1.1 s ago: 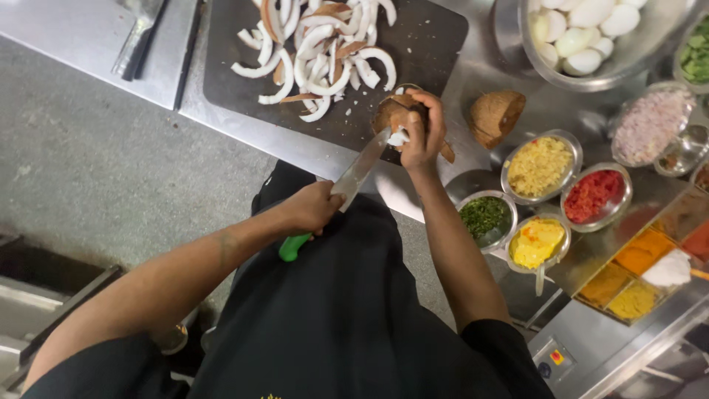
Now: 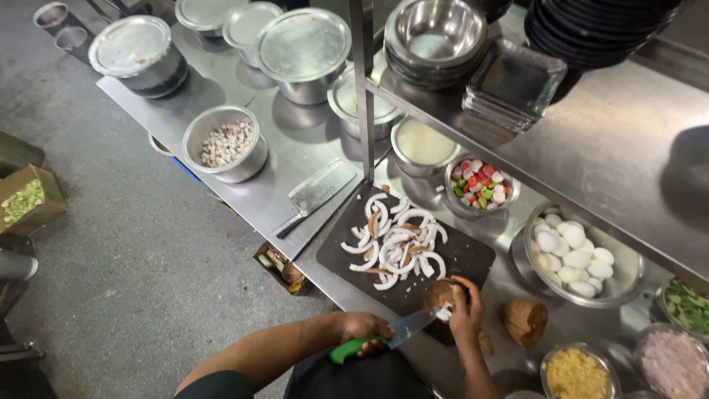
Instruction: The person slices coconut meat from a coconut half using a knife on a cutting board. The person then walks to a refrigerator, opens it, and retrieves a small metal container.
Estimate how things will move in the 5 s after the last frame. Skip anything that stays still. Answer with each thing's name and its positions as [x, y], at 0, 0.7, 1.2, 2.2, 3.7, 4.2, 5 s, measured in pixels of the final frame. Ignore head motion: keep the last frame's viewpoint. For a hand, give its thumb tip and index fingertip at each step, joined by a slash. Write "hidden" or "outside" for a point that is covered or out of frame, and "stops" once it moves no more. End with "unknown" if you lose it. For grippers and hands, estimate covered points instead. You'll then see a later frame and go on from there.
green-handled knife: [388, 335] [383, 304] [384, 294] [333, 291] [409, 272] [422, 340] [444, 298]
brown coconut shell half: [443, 296] [467, 285] [464, 287] [516, 285] stops
white coconut meat chunk: [444, 314] [469, 281] [451, 278] hidden [434, 277] [447, 316] [436, 305]
left hand: [394, 331]/[389, 339] [386, 314]/[385, 317] [381, 303]/[375, 302] [337, 299]/[330, 294] [389, 308]/[386, 288] [392, 348]/[397, 330] [413, 312]/[415, 295]
right hand: [458, 287]/[455, 279] [485, 272]/[482, 267] [469, 254]/[470, 267] [435, 266]/[445, 259] [429, 279]/[441, 273] [499, 315]/[507, 315] [440, 313]/[450, 314]

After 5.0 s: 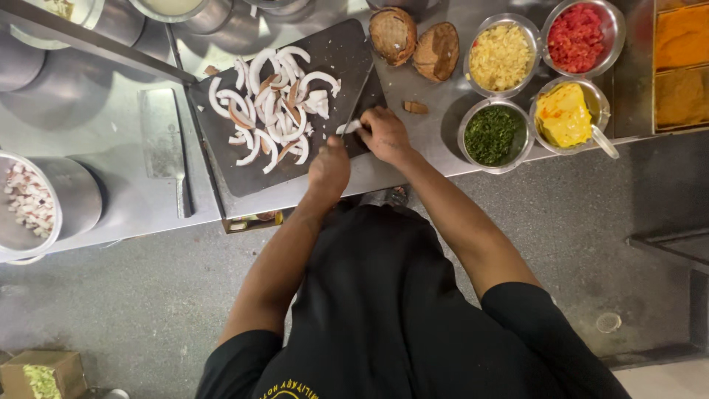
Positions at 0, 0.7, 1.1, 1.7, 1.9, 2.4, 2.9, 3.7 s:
green-handled knife: [351, 114] [225, 155] [225, 135] [218, 146] [218, 146] hidden hidden hidden
white coconut meat chunk: [349, 127] [326, 137] [336, 133] [351, 126] [351, 126] hidden hidden hidden
left hand: [339, 153]/[328, 138] [241, 186]/[223, 180] [243, 173]/[223, 163] [281, 162]/[254, 154] [394, 206]/[379, 189] [526, 237]/[498, 230] outside outside
right hand: [360, 130]/[367, 122] [332, 142]/[327, 130] [293, 122]/[292, 112] [506, 249]/[489, 239] [503, 261]/[492, 263] [605, 313]/[597, 315] [688, 288]/[667, 292] outside

